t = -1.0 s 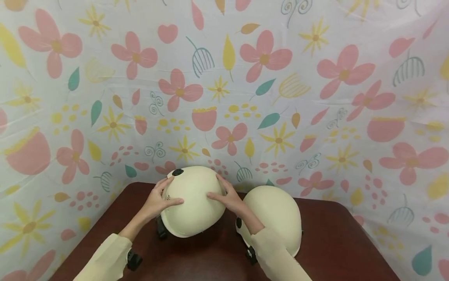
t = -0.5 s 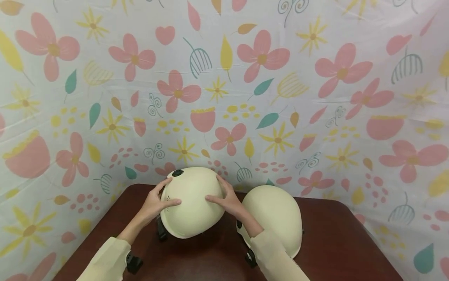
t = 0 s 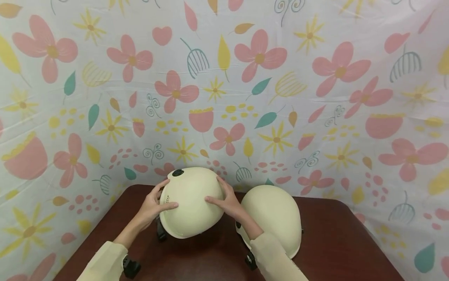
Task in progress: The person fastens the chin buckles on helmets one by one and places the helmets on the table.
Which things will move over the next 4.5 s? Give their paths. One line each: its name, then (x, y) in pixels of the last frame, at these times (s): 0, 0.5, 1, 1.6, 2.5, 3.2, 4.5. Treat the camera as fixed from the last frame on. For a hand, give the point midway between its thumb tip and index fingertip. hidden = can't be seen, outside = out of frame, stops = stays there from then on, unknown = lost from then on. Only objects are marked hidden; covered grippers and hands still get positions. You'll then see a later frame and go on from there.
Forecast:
left hand: (180, 191) (179, 193) (179, 194) (183, 192) (190, 196) (191, 199) (198, 205)

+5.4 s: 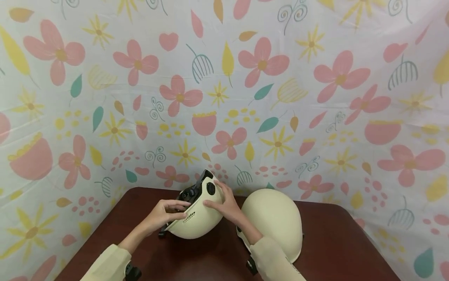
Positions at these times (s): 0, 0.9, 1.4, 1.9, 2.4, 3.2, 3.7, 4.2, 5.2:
left hand: (195, 209) (203, 217) (203, 218) (203, 220) (202, 223) (193, 217) (183, 210) (174, 203) (176, 206)
right hand: (217, 189) (222, 190) (223, 191) (223, 195) (225, 200) (228, 205) (230, 207) (232, 209) (227, 193)

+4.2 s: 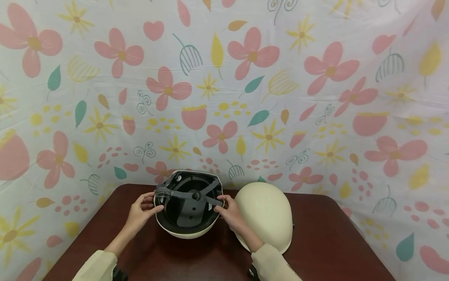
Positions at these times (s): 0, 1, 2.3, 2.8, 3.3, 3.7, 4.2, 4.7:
cream helmet with gray chin straps: (189, 204) (189, 204) (197, 206) stops
left hand: (165, 199) (167, 202) (174, 206) (172, 204) (170, 204) (171, 204) (164, 193) (167, 193)
right hand: (224, 203) (218, 187) (174, 198) (179, 191) (185, 181) (188, 180) (195, 180) (196, 182)

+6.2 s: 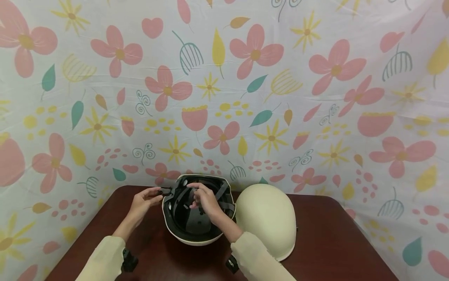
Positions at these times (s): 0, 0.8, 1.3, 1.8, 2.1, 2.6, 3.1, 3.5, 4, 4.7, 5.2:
left hand: (168, 191) (176, 186) (188, 189) (192, 192) (193, 193) (192, 195) (193, 199) (194, 203) (194, 203) (194, 199) (184, 203)
right hand: (198, 188) (198, 193) (197, 189) (198, 192) (196, 190) (199, 191) (199, 196) (201, 199) (196, 197) (200, 200) (204, 202)

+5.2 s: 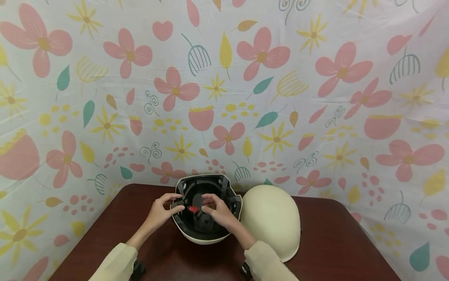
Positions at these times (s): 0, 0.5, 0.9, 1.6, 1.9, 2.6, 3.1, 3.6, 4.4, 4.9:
cream helmet with gray chin straps: (206, 209) (205, 210) (205, 210) (199, 210) (193, 210) (186, 208) stops
left hand: (190, 202) (187, 204) (186, 205) (180, 206) (173, 204) (165, 200) stops
right hand: (209, 202) (228, 191) (240, 195) (236, 201) (231, 202) (224, 210) (224, 211) (219, 218) (220, 216) (208, 220)

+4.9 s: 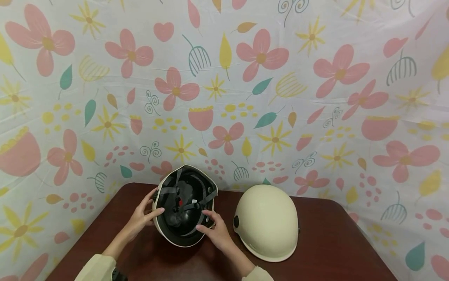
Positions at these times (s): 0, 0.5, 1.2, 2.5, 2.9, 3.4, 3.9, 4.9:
left hand: (166, 198) (168, 196) (173, 195) (177, 202) (176, 202) (177, 202) (177, 204) (179, 206)
right hand: (207, 218) (196, 227) (189, 237) (188, 238) (190, 231) (199, 202) (188, 187) (184, 188)

